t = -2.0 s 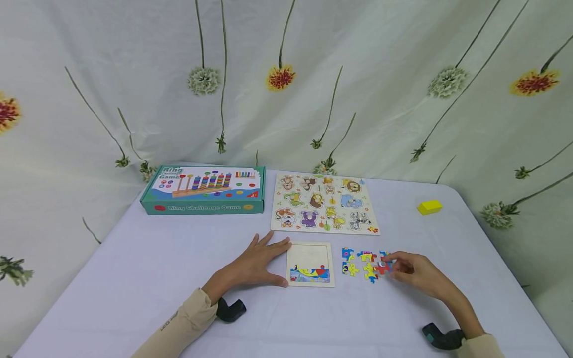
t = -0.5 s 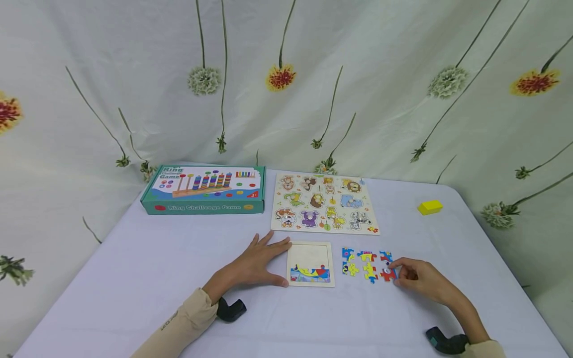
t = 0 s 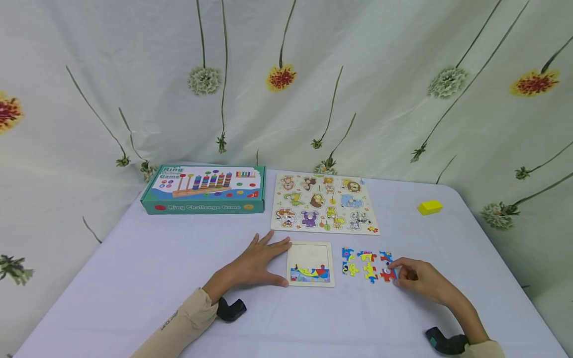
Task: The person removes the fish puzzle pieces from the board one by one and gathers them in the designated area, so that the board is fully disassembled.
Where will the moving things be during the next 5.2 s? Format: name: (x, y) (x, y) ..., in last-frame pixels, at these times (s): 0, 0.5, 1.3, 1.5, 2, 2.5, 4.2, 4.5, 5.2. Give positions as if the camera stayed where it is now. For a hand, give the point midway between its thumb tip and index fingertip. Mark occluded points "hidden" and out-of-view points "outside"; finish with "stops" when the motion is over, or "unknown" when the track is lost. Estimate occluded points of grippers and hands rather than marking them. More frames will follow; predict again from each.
right hand: (379, 276) (379, 275) (375, 267) (367, 261) (341, 260) (316, 260) (289, 271) stops

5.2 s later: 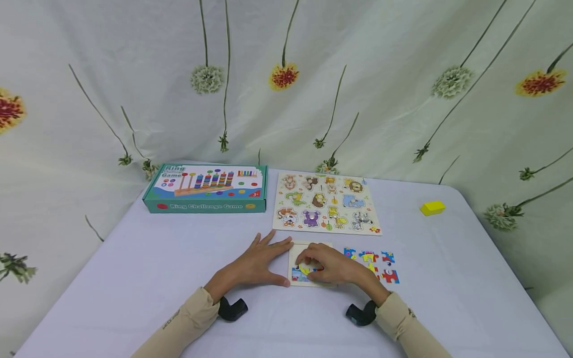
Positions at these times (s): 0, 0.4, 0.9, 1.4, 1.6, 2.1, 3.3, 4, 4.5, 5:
blue and pink jigsaw corner piece: (299, 274) (299, 273) (299, 273) (299, 273) (299, 273) (299, 273) (319, 271) (333, 275) (340, 278) (347, 281)
right hand: (290, 271) (291, 270) (291, 270) (290, 269) (290, 269) (289, 268) (309, 267) (323, 270) (331, 273) (339, 275)

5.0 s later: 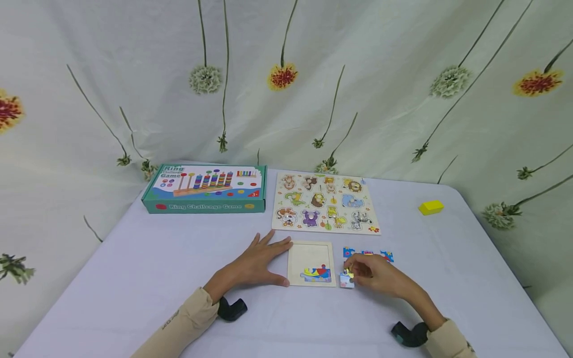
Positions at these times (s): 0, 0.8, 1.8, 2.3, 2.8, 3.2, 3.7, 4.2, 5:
right hand: (338, 275) (344, 280) (343, 279) (339, 274) (319, 266) (307, 265) (306, 272) stops

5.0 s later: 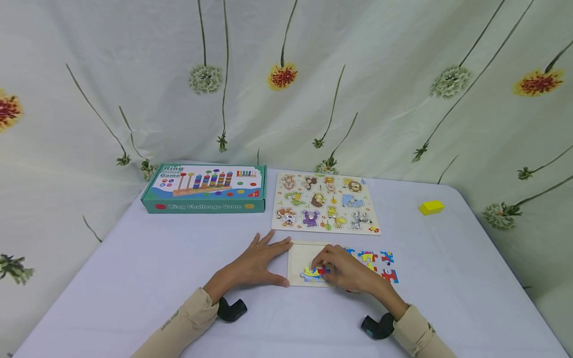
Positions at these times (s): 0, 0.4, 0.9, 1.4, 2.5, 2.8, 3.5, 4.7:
yellow and blue jigsaw piece: (311, 274) (311, 274) (310, 274) (310, 274) (309, 268) (309, 269) (314, 268) (350, 288)
right hand: (307, 273) (306, 274) (305, 274) (304, 272) (304, 265) (304, 265) (308, 264) (348, 274)

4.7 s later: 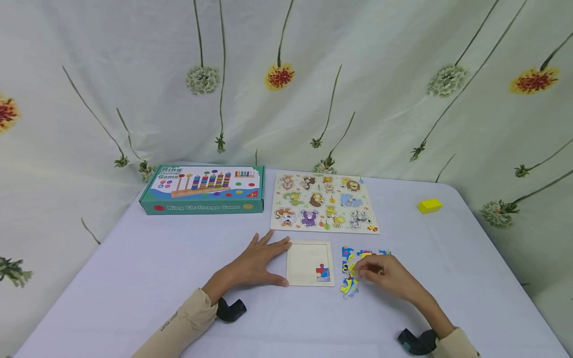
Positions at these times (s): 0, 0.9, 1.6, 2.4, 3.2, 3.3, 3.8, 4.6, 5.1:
yellow and blue jigsaw piece: (349, 287) (349, 288) (349, 289) (347, 288) (353, 283) (356, 282) (366, 280) (374, 287) (374, 289)
right hand: (347, 273) (339, 283) (339, 287) (341, 289) (344, 284) (347, 283) (360, 282) (365, 289) (365, 292)

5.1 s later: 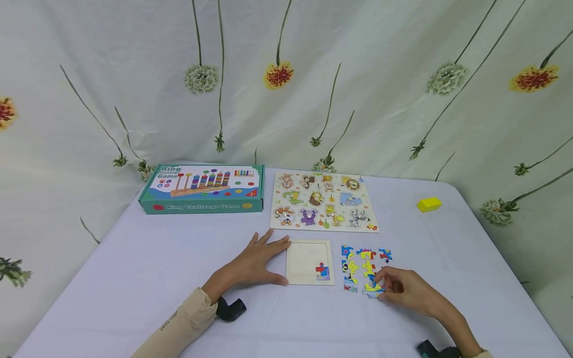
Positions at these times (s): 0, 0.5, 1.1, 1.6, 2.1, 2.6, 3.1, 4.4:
right hand: (365, 290) (366, 286) (367, 252) (327, 257) (310, 267) (310, 270) stops

